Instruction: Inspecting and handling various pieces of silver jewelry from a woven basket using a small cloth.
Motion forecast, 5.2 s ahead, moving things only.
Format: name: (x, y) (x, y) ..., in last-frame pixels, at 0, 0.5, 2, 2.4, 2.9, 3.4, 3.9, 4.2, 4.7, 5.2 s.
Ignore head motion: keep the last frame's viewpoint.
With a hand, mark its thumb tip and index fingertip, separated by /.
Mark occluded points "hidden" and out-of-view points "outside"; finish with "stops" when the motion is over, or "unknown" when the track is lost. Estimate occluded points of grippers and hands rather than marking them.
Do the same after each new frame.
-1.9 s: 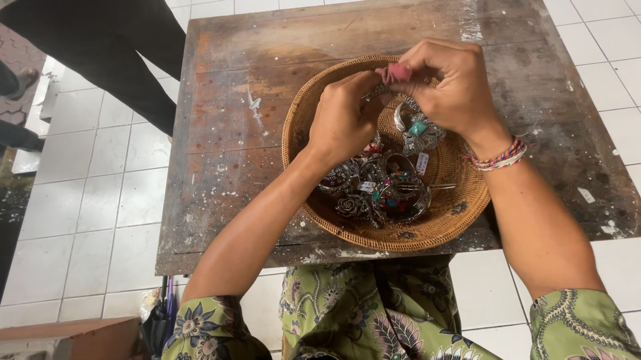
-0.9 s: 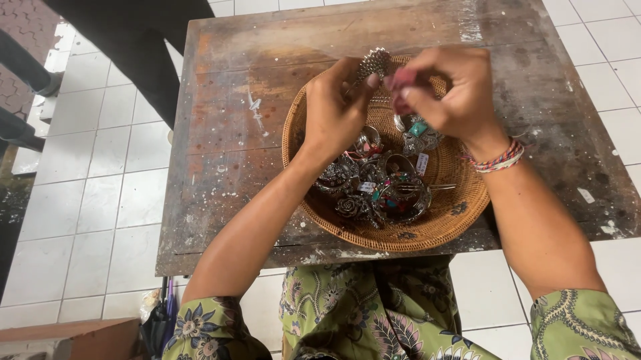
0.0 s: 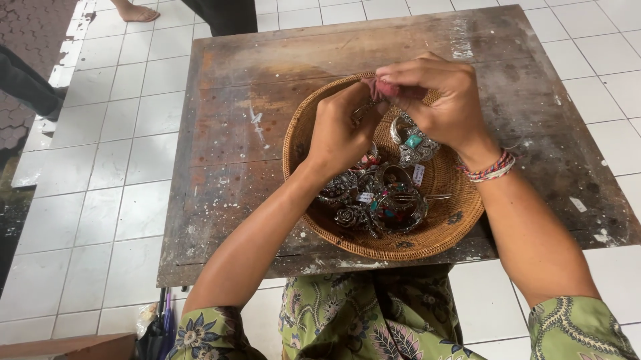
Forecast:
spiky silver jewelry piece: (367, 103) (375, 101) (374, 90) (382, 89) (383, 89) (375, 101) (364, 104) (358, 105) (376, 87) (368, 79)
small maroon cloth: (383, 87) (388, 77) (405, 69) (441, 48) (413, 62) (383, 91) (374, 91) (368, 94) (411, 72) (390, 86)
left hand: (385, 106)/(384, 107) (385, 107)/(375, 112) (380, 106)/(381, 93) (381, 104)/(377, 90) (382, 104)/(379, 90) (383, 111)/(390, 94) (386, 101)/(393, 98) (385, 96)/(382, 102) (368, 89)/(371, 103) (359, 84)/(367, 95)
right hand: (380, 90)/(379, 80) (388, 82)/(385, 77) (400, 70)/(407, 61) (457, 34)/(462, 42) (423, 53)/(425, 52) (388, 96)/(392, 81) (386, 103)/(392, 97) (378, 112)/(381, 100) (418, 62)/(418, 59) (387, 79)/(394, 82)

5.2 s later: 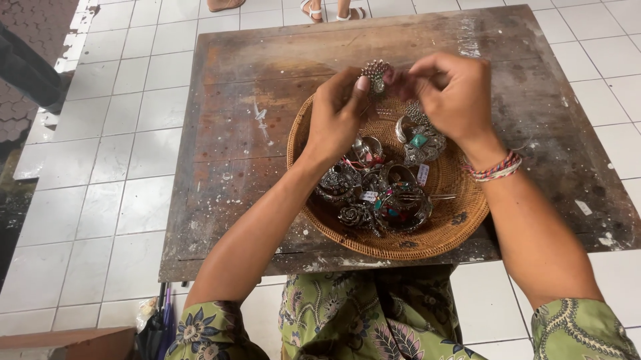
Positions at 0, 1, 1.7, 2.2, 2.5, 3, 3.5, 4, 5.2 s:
spiky silver jewelry piece: (377, 75) (378, 78) (387, 83) (387, 89) (387, 88) (380, 80) (382, 82) (388, 87) (394, 88)
small maroon cloth: (399, 82) (412, 80) (405, 96) (407, 100) (408, 96) (400, 86) (396, 95) (408, 98) (409, 76)
left hand: (367, 80)/(375, 91) (368, 78)/(375, 91) (379, 91)/(385, 96) (382, 92)/(387, 93) (382, 92)/(385, 96) (371, 81)/(379, 89) (382, 90)/(388, 93) (378, 88)/(384, 96) (389, 96)/(392, 94)
right hand: (396, 75)/(402, 79) (406, 75)/(419, 71) (394, 88)/(405, 86) (401, 95)/(399, 90) (397, 102)/(399, 85) (407, 77)/(415, 70) (393, 90)/(402, 92) (400, 92)/(402, 89) (402, 75)/(403, 71)

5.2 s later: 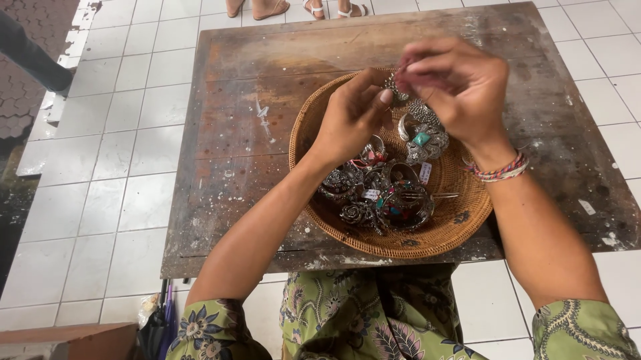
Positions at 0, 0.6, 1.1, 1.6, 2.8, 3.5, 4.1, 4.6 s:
spiky silver jewelry piece: (397, 87) (385, 102) (386, 97) (390, 94) (397, 82) (388, 71) (379, 69) (373, 70)
small maroon cloth: (413, 75) (399, 82) (396, 90) (401, 82) (433, 62) (429, 72) (402, 104) (415, 89)
left hand: (392, 95)/(395, 92) (390, 105)/(395, 97) (388, 103)/(391, 104) (393, 104)/(389, 105) (392, 97)/(389, 83) (387, 87)/(381, 106) (376, 80)/(369, 93) (367, 76)/(375, 81)
right hand: (406, 74)/(406, 70) (392, 85)/(392, 84) (400, 83)/(392, 89) (404, 77)/(396, 80) (427, 46)/(429, 47) (420, 59)/(425, 56) (384, 99)/(397, 98) (411, 82)/(414, 86)

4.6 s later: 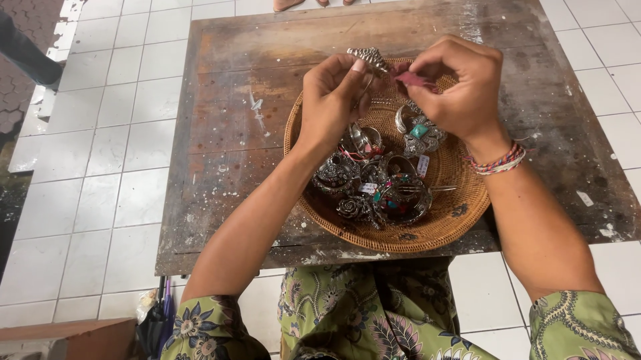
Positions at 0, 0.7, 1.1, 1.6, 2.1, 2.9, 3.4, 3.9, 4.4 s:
spiky silver jewelry piece: (369, 59) (387, 63) (388, 64) (379, 55) (389, 65) (390, 69) (390, 69) (392, 69) (379, 60)
small maroon cloth: (413, 79) (401, 94) (398, 95) (401, 86) (412, 74) (410, 78) (413, 83) (424, 65) (426, 67)
left hand: (363, 65)/(371, 70) (378, 78)/(383, 92) (378, 80)/(379, 89) (366, 68)/(376, 71) (383, 85)/(378, 92) (381, 86)/(381, 92) (382, 88)/(382, 87) (382, 85)/(383, 87) (371, 75)/(372, 77)
right hand: (408, 71)/(411, 75) (379, 90)/(389, 82) (384, 86)/(390, 88) (401, 79)/(406, 80) (394, 63)/(399, 70) (390, 80)/(403, 76) (388, 85)/(413, 77) (405, 57)/(416, 64) (422, 53)/(432, 45)

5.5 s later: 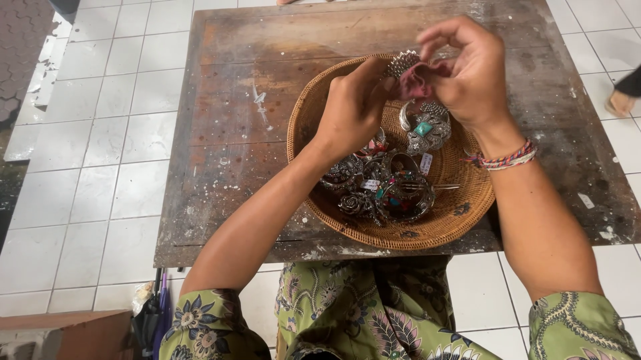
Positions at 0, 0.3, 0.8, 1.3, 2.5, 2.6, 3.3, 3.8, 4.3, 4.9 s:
small maroon cloth: (419, 81) (413, 93) (414, 95) (411, 97) (409, 93) (407, 91) (405, 93) (406, 89) (416, 77) (417, 73)
left hand: (391, 84)/(390, 85) (393, 88)/(399, 81) (393, 87)/(398, 86) (386, 91)/(398, 85) (402, 82)/(402, 83) (400, 87)/(402, 73) (404, 93)/(405, 73) (401, 86)/(398, 86) (386, 68)/(385, 95) (396, 75)/(387, 60)
right hand: (402, 70)/(420, 43) (395, 93)/(403, 69) (395, 104)/(404, 78) (391, 97)/(405, 85) (405, 76)/(409, 82) (407, 90)/(406, 83) (395, 103)/(404, 79) (394, 95)/(396, 81) (410, 59)/(406, 50) (423, 61)/(418, 55)

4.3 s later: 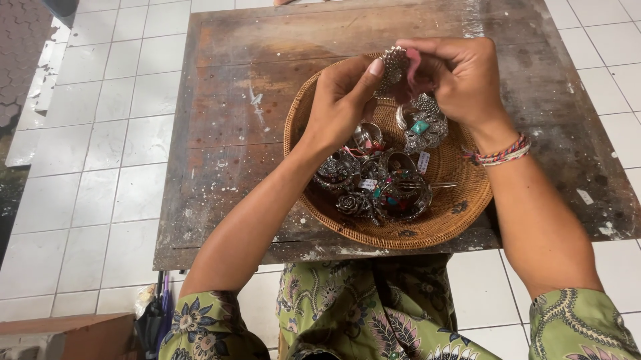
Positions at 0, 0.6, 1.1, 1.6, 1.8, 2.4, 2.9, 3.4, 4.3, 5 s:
spiky silver jewelry piece: (392, 67) (388, 57) (378, 76) (378, 86) (381, 80) (384, 75) (382, 82) (384, 79) (386, 67) (385, 63)
small maroon cloth: (412, 75) (413, 72) (417, 65) (406, 82) (411, 76) (401, 75) (399, 80) (398, 79) (402, 76) (403, 72)
left hand: (380, 67)/(380, 94) (391, 74)/(382, 59) (394, 98)/(378, 46) (384, 101)/(396, 67) (384, 98)/(390, 71) (372, 99)/(378, 76) (381, 96)/(387, 72) (385, 95)/(389, 75) (380, 88)/(377, 71) (379, 87)/(378, 66)
right hand: (405, 58)/(401, 48) (418, 59)/(413, 53) (426, 52)/(433, 45) (390, 70)/(415, 64) (409, 64)/(409, 66) (391, 63)/(408, 70) (397, 64)/(409, 71) (395, 62)/(408, 72) (402, 63)/(411, 72) (414, 59)/(403, 62)

